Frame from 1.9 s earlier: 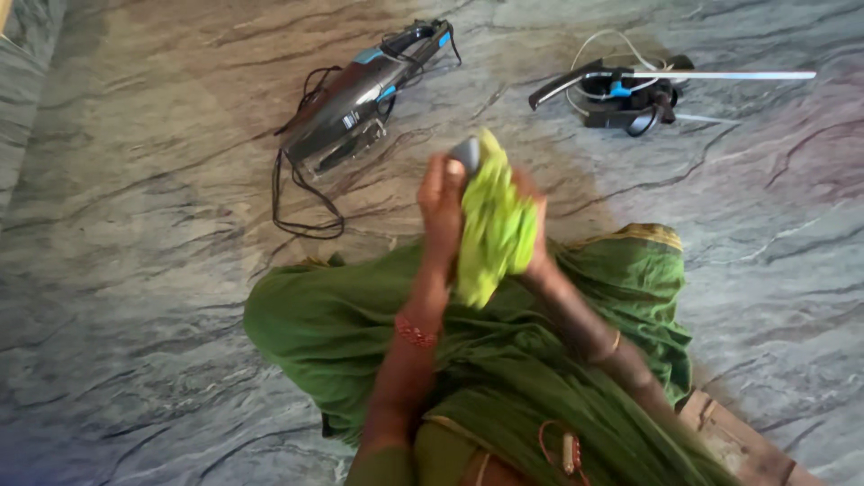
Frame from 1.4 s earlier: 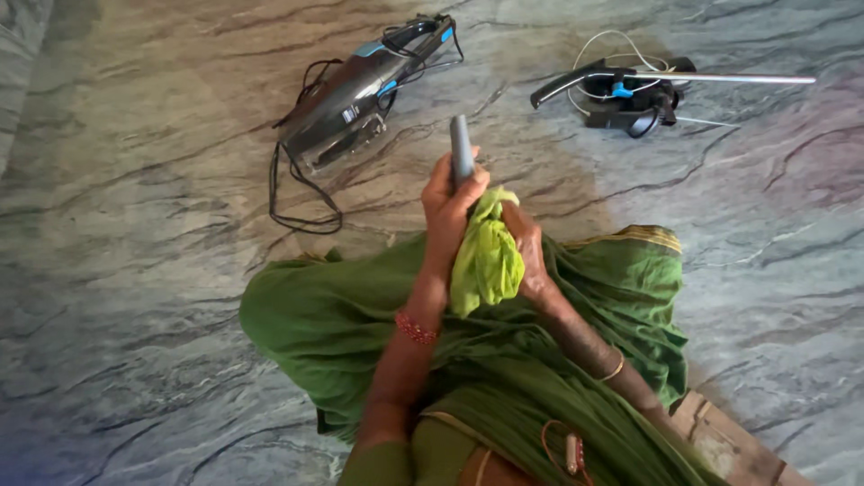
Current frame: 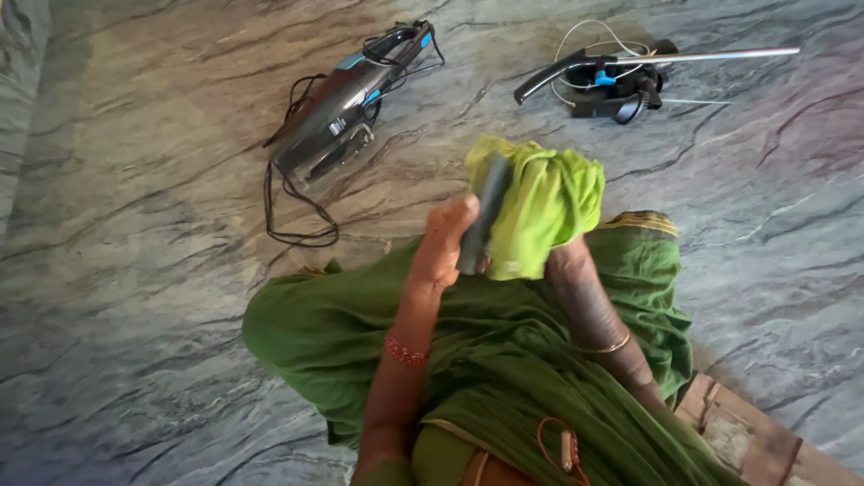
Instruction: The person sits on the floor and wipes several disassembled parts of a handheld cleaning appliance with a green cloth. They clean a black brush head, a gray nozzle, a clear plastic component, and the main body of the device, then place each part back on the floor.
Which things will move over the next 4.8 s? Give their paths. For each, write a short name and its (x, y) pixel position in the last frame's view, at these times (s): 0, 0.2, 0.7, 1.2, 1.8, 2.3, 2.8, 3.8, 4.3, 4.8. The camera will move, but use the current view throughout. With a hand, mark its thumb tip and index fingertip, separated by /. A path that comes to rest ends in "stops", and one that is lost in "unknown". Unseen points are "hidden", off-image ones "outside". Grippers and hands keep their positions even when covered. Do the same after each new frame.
green cloth: (543, 203) (487, 229) (484, 253) (492, 268) (613, 171) (587, 142) (521, 212) (512, 217) (509, 218) (506, 213)
gray crevice nozzle: (485, 212) (453, 170) (438, 185) (445, 200) (630, 119) (598, 93) (560, 98) stops
attachment in clear plastic wrap: (335, 157) (335, 157) (335, 157) (335, 157) (335, 157) (335, 157) (335, 157) (335, 157) (319, 159) (361, 188)
left hand: (469, 197)/(480, 206) (447, 183)/(455, 192) (446, 188)/(442, 175) (471, 202)/(454, 194) (454, 253)/(454, 253) (451, 262)/(450, 261) (442, 243)/(441, 246) (357, 186)/(348, 167) (322, 186)/(303, 154) (378, 209)/(361, 204)
right hand: (522, 185)/(521, 161) (487, 207)/(493, 181) (469, 226)/(473, 207) (474, 258)/(471, 237) (634, 149)/(611, 144) (596, 118)/(579, 121) (516, 204)/(522, 197) (528, 204)/(530, 200) stops

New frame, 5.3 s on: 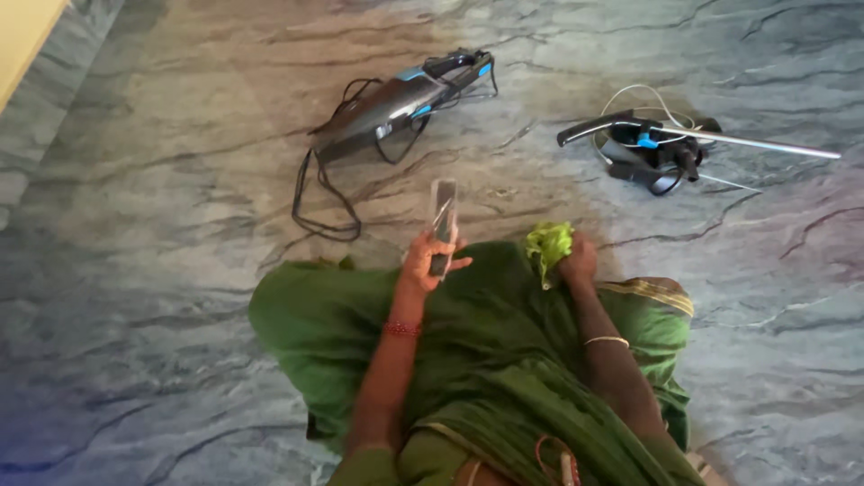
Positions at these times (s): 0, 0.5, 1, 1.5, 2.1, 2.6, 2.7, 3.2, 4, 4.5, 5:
green cloth: (548, 248) (573, 231) (531, 230) (551, 221) (596, 239) (597, 271) (599, 269) (588, 249) (491, 301) (464, 327) (516, 225)
attachment in clear plastic wrap: (443, 228) (476, 234) (491, 271) (503, 269) (516, 271) (517, 301) (521, 304) (520, 281) (467, 225) (485, 238) (488, 305)
left hand: (448, 246)/(448, 229) (480, 259)/(482, 233) (494, 299)/(500, 264) (498, 306)/(503, 254) (494, 317)/(513, 269) (496, 320)/(515, 303) (496, 323)/(517, 306) (512, 284)/(519, 271) (484, 245)/(481, 231) (479, 264)/(492, 262) (492, 266)/(505, 261)
right hand: (552, 239)/(567, 230) (578, 236)/(566, 223) (546, 232)/(544, 212) (571, 221)/(565, 202) (591, 239)/(600, 220) (620, 256)/(596, 242) (618, 257)/(593, 243) (601, 237)/(578, 224) (512, 276)/(506, 261) (466, 319)/(473, 288) (550, 214)/(538, 197)

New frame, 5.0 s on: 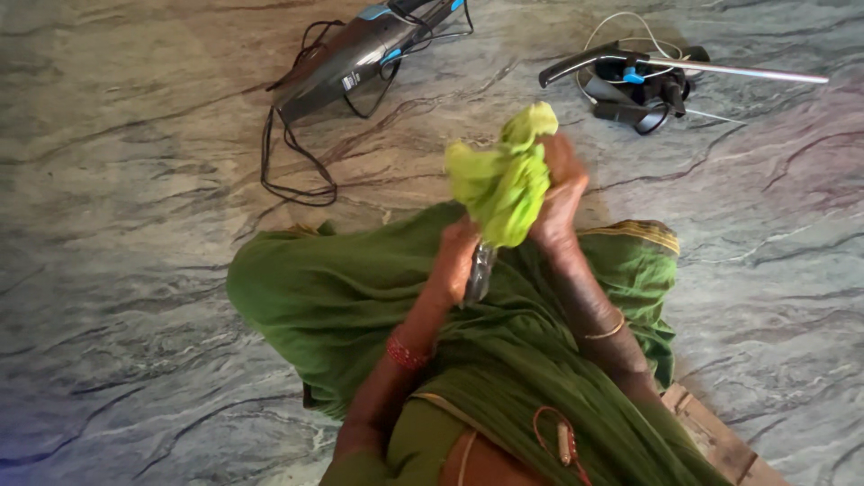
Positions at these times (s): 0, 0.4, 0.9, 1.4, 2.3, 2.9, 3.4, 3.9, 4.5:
green cloth: (505, 178) (457, 296) (537, 179) (471, 288) (474, 292) (476, 234) (485, 200) (525, 243) (528, 245)
attachment in clear plastic wrap: (481, 263) (453, 202) (487, 245) (437, 193) (437, 197) (446, 184) (476, 263) (443, 199) (454, 201)
left hand: (482, 223)/(495, 217) (432, 196)/(453, 196) (478, 205)/(485, 216) (422, 190)/(431, 199) (417, 188)/(439, 180) (445, 193)/(453, 193) (469, 203)/(465, 178) (426, 173)/(432, 144) (447, 167)/(451, 139)
right hand: (541, 163)/(527, 145) (466, 293)/(465, 272) (565, 166)/(550, 147) (466, 287)/(458, 267) (475, 293)/(469, 270) (472, 239)/(473, 219) (486, 209)/(494, 183) (518, 255)/(513, 236) (513, 248)/(516, 224)

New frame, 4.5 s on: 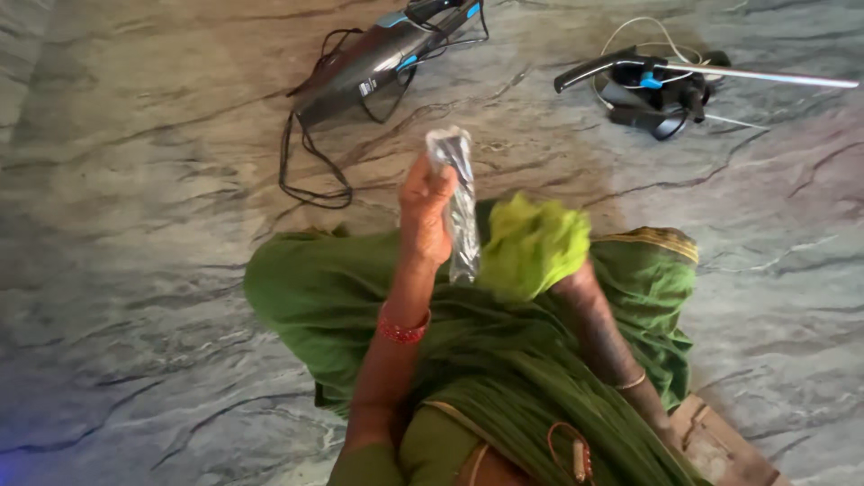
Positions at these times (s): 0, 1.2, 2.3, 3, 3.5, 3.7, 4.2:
green cloth: (535, 246) (569, 223) (571, 238) (545, 229) (685, 169) (583, 232) (603, 200)
attachment in clear plastic wrap: (456, 204) (476, 216) (504, 268) (524, 205) (518, 223) (506, 197) (530, 229)
left hand: (449, 170)/(453, 141) (449, 227)/(434, 204) (496, 289)/(502, 261) (528, 267)/(519, 246) (508, 263)/(496, 240) (503, 231)/(487, 223) (514, 268)/(507, 235)
right hand: (519, 249)/(523, 225) (540, 223)/(546, 187) (571, 231)/(571, 202) (540, 240)/(550, 214) (677, 175)/(662, 150) (585, 203)/(575, 186) (554, 197)/(549, 186)

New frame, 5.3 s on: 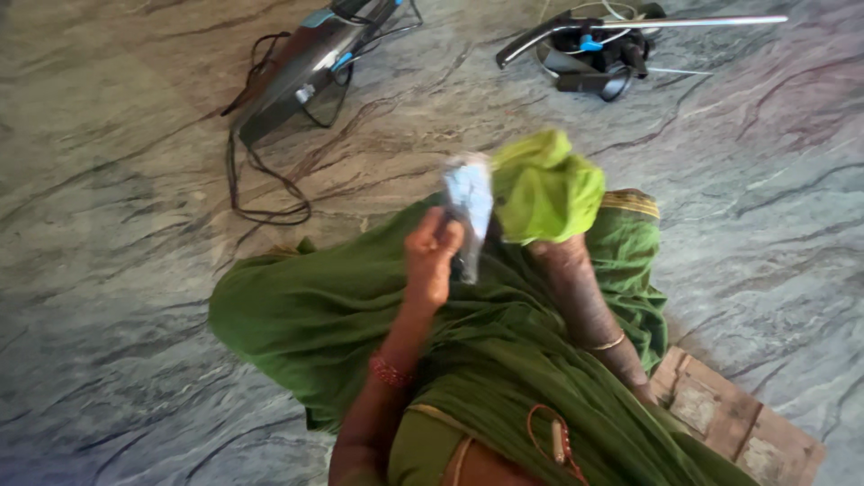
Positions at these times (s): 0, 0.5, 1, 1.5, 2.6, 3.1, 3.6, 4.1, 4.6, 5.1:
green cloth: (547, 189) (457, 261) (509, 216) (611, 96) (500, 170) (499, 173) (498, 176) (499, 171) (497, 176) (496, 179)
attachment in clear plastic wrap: (467, 216) (398, 180) (491, 160) (643, 56) (597, 52) stops
black and blue corded vacuum body: (311, 62) (311, 62) (311, 62) (311, 62) (311, 62) (311, 62) (311, 62) (326, 57) (315, 57) (326, 52)
left hand: (459, 226)/(459, 212) (400, 196)/(407, 209) (450, 220)/(444, 201) (464, 243)/(462, 237) (335, 173)/(313, 157) (327, 177)/(313, 168) (285, 130)/(234, 80) (291, 140)/(283, 134) (267, 161)/(233, 141) (298, 136)/(267, 91)
right hand: (552, 180)/(530, 167) (461, 243)/(445, 246) (520, 194)/(491, 201) (631, 67)/(609, 68) (487, 177)/(504, 167) (489, 173)/(501, 170) (493, 187)/(507, 172) stops

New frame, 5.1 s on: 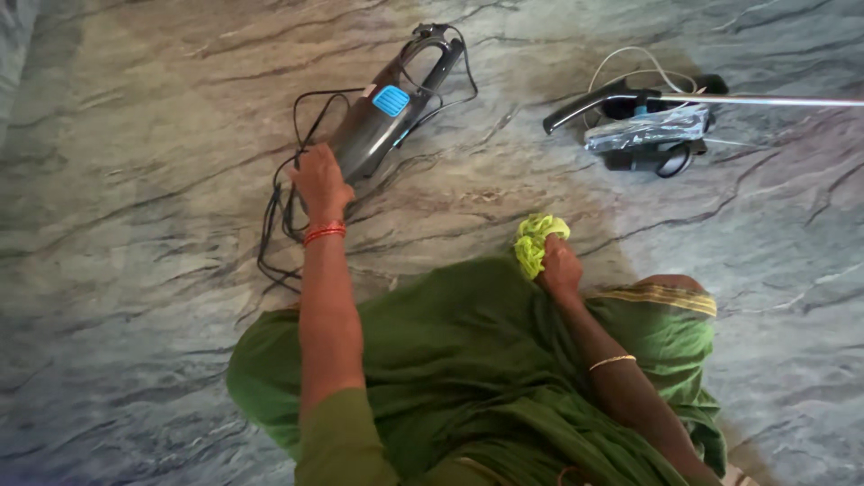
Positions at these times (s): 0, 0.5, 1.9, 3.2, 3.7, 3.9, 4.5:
green cloth: (537, 242) (538, 235) (541, 232) (506, 271) (513, 280) (516, 282) (518, 290)
black and blue corded vacuum body: (382, 116) (381, 144) (368, 158) (457, 229) (458, 223) (459, 225) (459, 237)
left hand: (347, 189)/(323, 148) (350, 220)/(330, 191) (370, 251)/(344, 238) (475, 325)/(463, 323) (436, 233)/(457, 232) (421, 207)/(450, 204) (436, 170)/(436, 175)
right hand: (534, 250)/(548, 241) (530, 248)/(547, 240) (535, 248)/(548, 236) (495, 263)/(487, 260) (507, 270)/(489, 261) (508, 267)/(487, 258) (510, 264)/(485, 257)

